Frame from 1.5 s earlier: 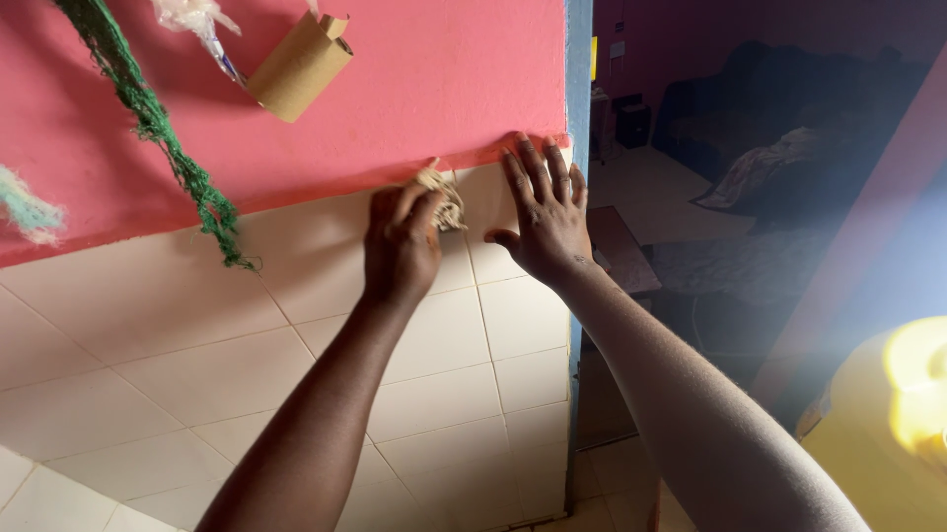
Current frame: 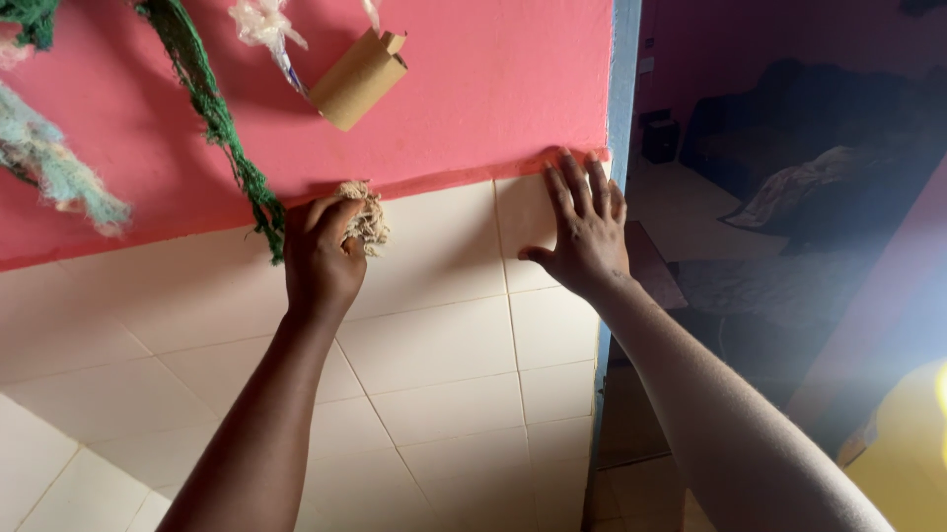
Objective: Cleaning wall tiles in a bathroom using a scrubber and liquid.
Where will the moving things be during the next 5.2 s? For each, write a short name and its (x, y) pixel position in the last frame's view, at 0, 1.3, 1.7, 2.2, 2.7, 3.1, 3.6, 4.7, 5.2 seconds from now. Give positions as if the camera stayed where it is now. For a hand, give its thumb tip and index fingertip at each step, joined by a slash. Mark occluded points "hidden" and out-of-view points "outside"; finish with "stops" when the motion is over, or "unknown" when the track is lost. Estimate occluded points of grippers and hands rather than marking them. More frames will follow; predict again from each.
beige stringy scrubber: (364, 219) (416, 235) (421, 244) (383, 240) (365, 239) (376, 279) (309, 266) (399, 265) (427, 257)
left hand: (347, 236)/(358, 202) (404, 252)/(419, 238) (399, 261)/(414, 241) (366, 253)/(380, 229) (343, 253)/(361, 230) (363, 293)/(379, 274) (289, 292)/(299, 260) (379, 276)/(396, 259) (412, 271)/(426, 247)
right hand: (522, 256)/(550, 164) (498, 310)/(560, 224) (501, 317)/(558, 229) (500, 318)/(558, 228) (501, 314)/(557, 227) (501, 313)/(555, 230) (501, 314)/(556, 231) (505, 314)/(559, 237) (508, 312)/(562, 237)

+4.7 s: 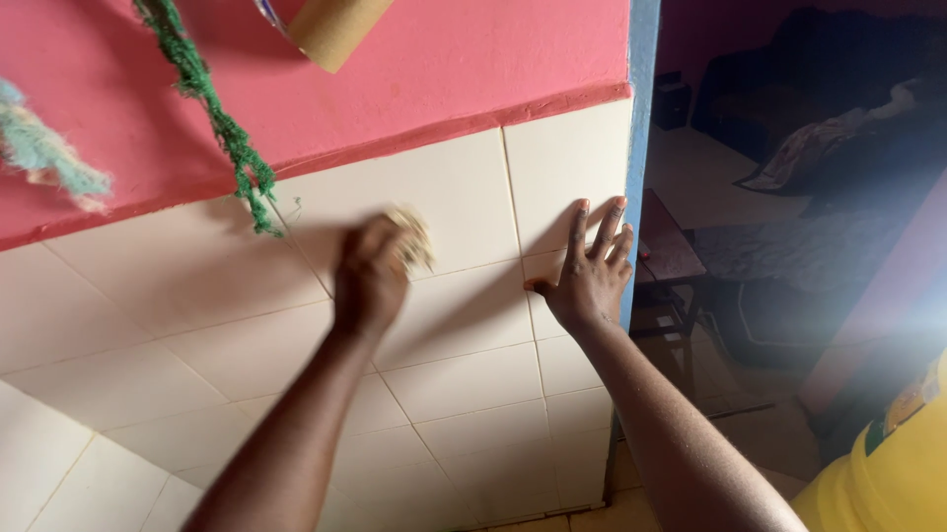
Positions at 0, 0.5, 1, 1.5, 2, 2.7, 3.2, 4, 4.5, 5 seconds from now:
beige stringy scrubber: (410, 238) (440, 228) (496, 313) (487, 320) (578, 278) (491, 278) (534, 254) (442, 276) (573, 244) (492, 293)
left hand: (390, 251)/(407, 231) (425, 244)/(439, 217) (474, 315)/(491, 293) (479, 311)/(482, 304) (397, 209)/(369, 164) (376, 203)/(331, 149) (381, 204)/(337, 151) (379, 204)/(336, 147) (377, 200)/(332, 147) (375, 200)/(336, 158)
right hand: (526, 289)/(585, 202) (529, 287)/(588, 201) (524, 308)/(539, 292) (473, 337)/(495, 299) (578, 283)/(587, 272) (490, 295)/(489, 272) (544, 248)/(551, 244) (449, 270)/(456, 270) (574, 253)/(583, 236) (497, 280)/(497, 276)

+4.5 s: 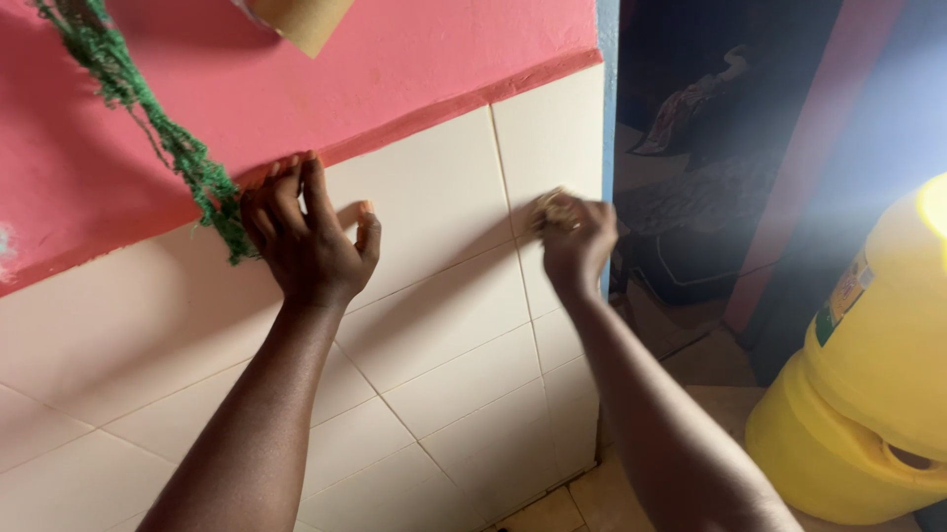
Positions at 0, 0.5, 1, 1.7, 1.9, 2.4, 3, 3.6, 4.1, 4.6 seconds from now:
beige stringy scrubber: (552, 214) (487, 279) (545, 257) (563, 291) (514, 314) (508, 317) (552, 266) (567, 262) (512, 296) (459, 311)
left hand: (361, 205)/(307, 154) (357, 206)/(310, 167) (357, 208)/(309, 168) (360, 195)/(310, 149) (358, 195)/(310, 149) (343, 203)/(312, 167) (328, 215)/(320, 179) (353, 203)/(324, 165) (358, 206)/(327, 165) (361, 208)/(333, 173)
right hand: (555, 223)/(560, 204) (491, 265)/(487, 262) (542, 267)/(544, 246) (561, 304)/(569, 285) (521, 323)/(522, 306) (511, 318)/(531, 305) (538, 278)/(564, 259) (547, 268)/(575, 260) (506, 300)/(504, 291) (471, 314)/(467, 285)

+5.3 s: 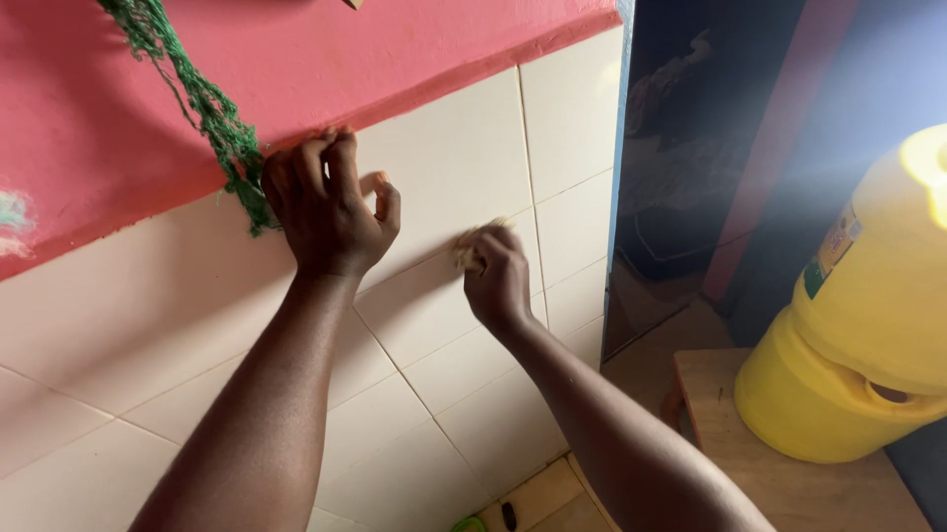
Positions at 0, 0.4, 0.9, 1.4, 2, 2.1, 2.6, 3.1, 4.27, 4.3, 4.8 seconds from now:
beige stringy scrubber: (475, 247) (518, 198) (450, 258) (442, 237) (368, 234) (357, 262) (309, 180) (400, 232) (373, 325) (377, 329) (406, 260)
left hand: (375, 181)/(350, 139) (383, 180)/(346, 136) (391, 186)/(340, 131) (269, 211)/(250, 163) (246, 205)/(247, 164) (248, 209)/(247, 165) (256, 212)/(253, 174) (290, 210)/(259, 165) stops
right hand: (481, 257)/(464, 248) (515, 190)/(523, 184) (460, 262)/(442, 265) (445, 235)/(439, 234) (384, 239)/(369, 237) (371, 259)/(351, 258) (309, 229)/(289, 224) (403, 258)/(385, 257) (376, 328)/(364, 322) (382, 331)/(370, 326) (399, 266)/(398, 253)

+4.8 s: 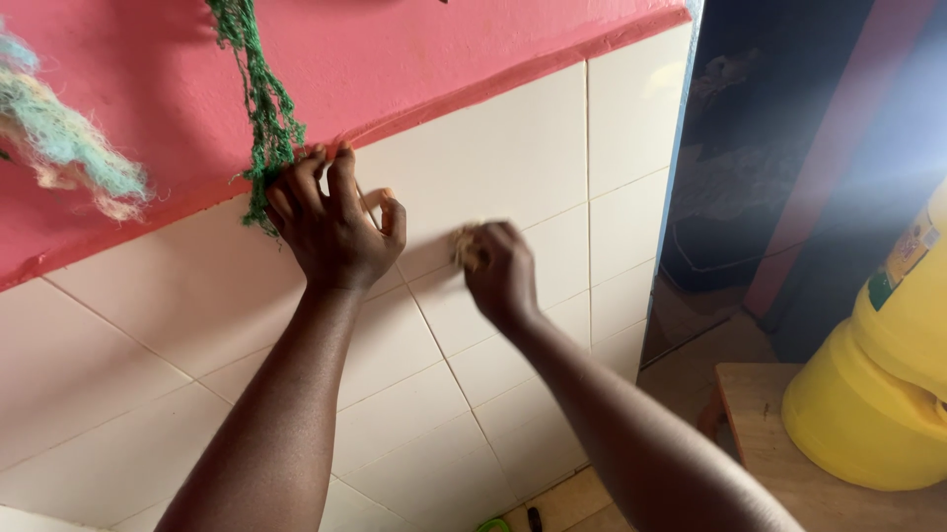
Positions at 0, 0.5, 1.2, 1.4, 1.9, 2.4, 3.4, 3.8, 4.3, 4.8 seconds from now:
beige stringy scrubber: (471, 247) (507, 237) (526, 244) (497, 261) (525, 251) (509, 307) (567, 257) (555, 306) (548, 289) (473, 331)
right hand: (463, 252)/(463, 239) (500, 236)/(501, 230) (520, 251)/(528, 236) (501, 259)/(501, 252) (529, 249)/(530, 245) (513, 312)/(511, 302) (571, 257)/(569, 250) (560, 310)/(561, 294) (551, 283)/(559, 277) (481, 326)/(481, 311)

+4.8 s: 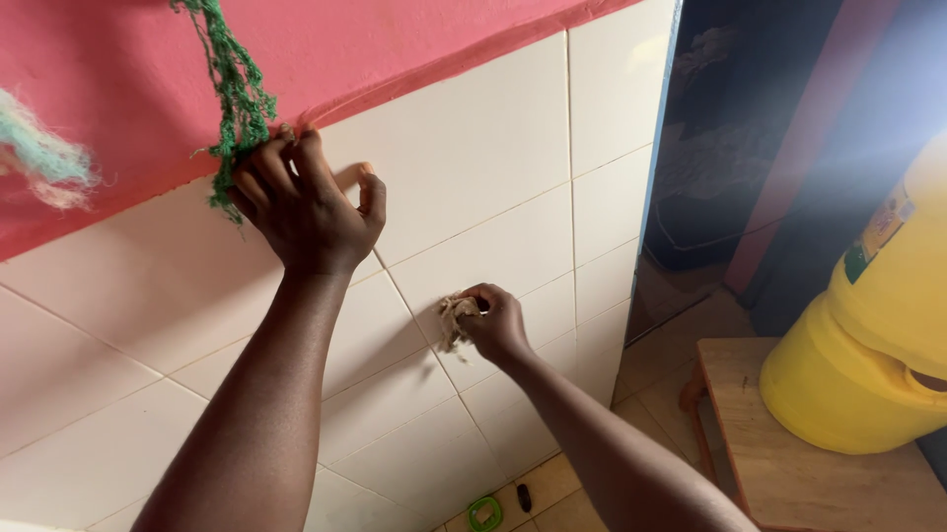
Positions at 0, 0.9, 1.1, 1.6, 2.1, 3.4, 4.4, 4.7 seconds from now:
beige stringy scrubber: (457, 318) (489, 241) (455, 248) (434, 333) (447, 276) (476, 342) (478, 353) (447, 358)
left hand: (353, 171)/(307, 136) (353, 164)/(311, 135) (354, 163)/(308, 128) (358, 168)/(310, 127) (357, 172)/(306, 121) (361, 172)/(310, 120) (469, 360)/(460, 344) (439, 334)/(440, 335)
right hand: (465, 313)/(465, 297) (489, 242)/(494, 231) (457, 248)/(455, 240) (431, 332)/(425, 336) (448, 278)/(446, 278) (484, 348)/(474, 345) (492, 341)/(487, 322) (470, 350)/(459, 329)

